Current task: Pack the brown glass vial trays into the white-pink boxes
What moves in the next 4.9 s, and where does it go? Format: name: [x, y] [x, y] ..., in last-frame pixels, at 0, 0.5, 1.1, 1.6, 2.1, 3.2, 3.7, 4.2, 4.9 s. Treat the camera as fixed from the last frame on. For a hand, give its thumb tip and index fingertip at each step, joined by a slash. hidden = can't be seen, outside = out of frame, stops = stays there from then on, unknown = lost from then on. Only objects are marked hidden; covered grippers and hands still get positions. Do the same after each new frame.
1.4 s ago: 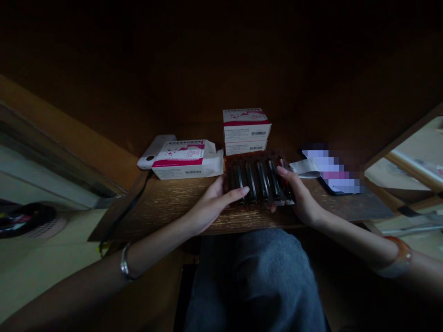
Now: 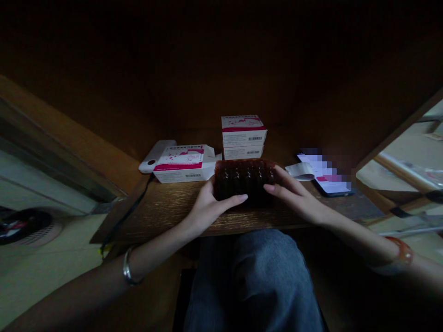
brown glass vial trays: [244, 181] [240, 178] [233, 171] [236, 173] [245, 182] [251, 182] [260, 175] [265, 172] [268, 183]
white-pink medicine box: [182, 163] [182, 163] [182, 163] [182, 163] [182, 163] [182, 163] [187, 162] [201, 198] [201, 190]
folded white paper leaflet: [299, 171] [291, 167] [274, 160] [271, 172] [286, 165] [270, 191] [281, 176] [285, 174] [285, 190]
left hand: [248, 196]/[237, 176] [239, 185]/[236, 178] [226, 177]/[227, 174] [226, 179]/[225, 178] [241, 189]/[236, 176] [247, 192]/[237, 172] [210, 175]/[206, 143] [231, 217]/[232, 170] [233, 206]/[232, 156]
right hand: [265, 188]/[258, 164] [304, 164]/[297, 155] [274, 162]/[271, 149] [271, 174]/[264, 164] [284, 171]/[271, 164] [252, 195]/[251, 178] [267, 170]/[261, 171] [273, 167]/[265, 168] [262, 183]/[273, 169]

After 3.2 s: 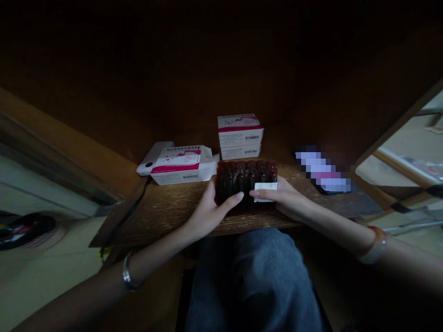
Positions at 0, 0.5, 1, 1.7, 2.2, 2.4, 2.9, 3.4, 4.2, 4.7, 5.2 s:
brown glass vial trays: [247, 183] [256, 175] [262, 172] [264, 183] [261, 184] [259, 187] [257, 183] [256, 183] [257, 183] [258, 177] [256, 173]
white-pink medicine box: [179, 165] [184, 164] [197, 201] [196, 192] [200, 196] [201, 197] [202, 196] [204, 195] [215, 195] stops
folded white paper leaflet: [266, 191] [277, 176] [282, 173] [281, 190] [275, 191] [274, 194] [270, 188] [264, 187] [262, 193] [260, 191] [257, 190]
left hand: [243, 192]/[233, 172] [207, 176]/[203, 144] [229, 218]/[228, 170] [230, 206]/[228, 157] [234, 207]/[237, 163] [237, 208]/[238, 164] [236, 211]/[243, 167] [235, 209]/[245, 167] [249, 213]/[254, 168] [248, 212]/[254, 171] [246, 210]/[249, 183]
right hand: [249, 195]/[248, 178] [263, 170]/[257, 171] [269, 166]/[262, 168] [258, 183]/[268, 168] [253, 189]/[261, 173] [252, 193]/[262, 174] [251, 191]/[258, 168] [245, 191]/[255, 167] [267, 187]/[266, 164] [254, 192]/[274, 186] [260, 189]/[272, 195]

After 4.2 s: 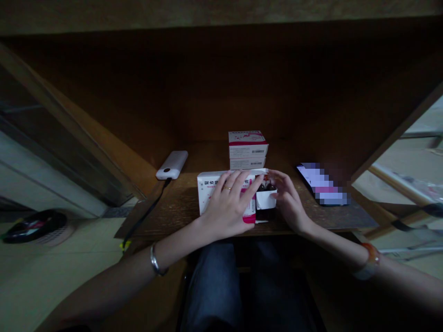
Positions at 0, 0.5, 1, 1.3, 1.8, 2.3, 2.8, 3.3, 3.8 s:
brown glass vial trays: [262, 191] [262, 185] [261, 182] [255, 183] hidden hidden hidden hidden hidden
folded white paper leaflet: [266, 199] [263, 196] [261, 196] [257, 198] hidden hidden hidden hidden hidden
left hand: [254, 217]/[259, 177] [252, 216]/[259, 180] [251, 214]/[254, 190] [252, 214]/[257, 186] [252, 212]/[258, 180] [250, 215]/[254, 189] [249, 214]/[256, 179] [253, 216]/[257, 186] [252, 217]/[258, 188]
right hand: [270, 194]/[270, 174] [258, 197]/[276, 194] [264, 196]/[275, 201] [265, 216]/[261, 203] [259, 209]/[258, 184] [265, 202]/[284, 164] [259, 209]/[260, 177] [259, 211]/[258, 179] [257, 212]/[256, 182]

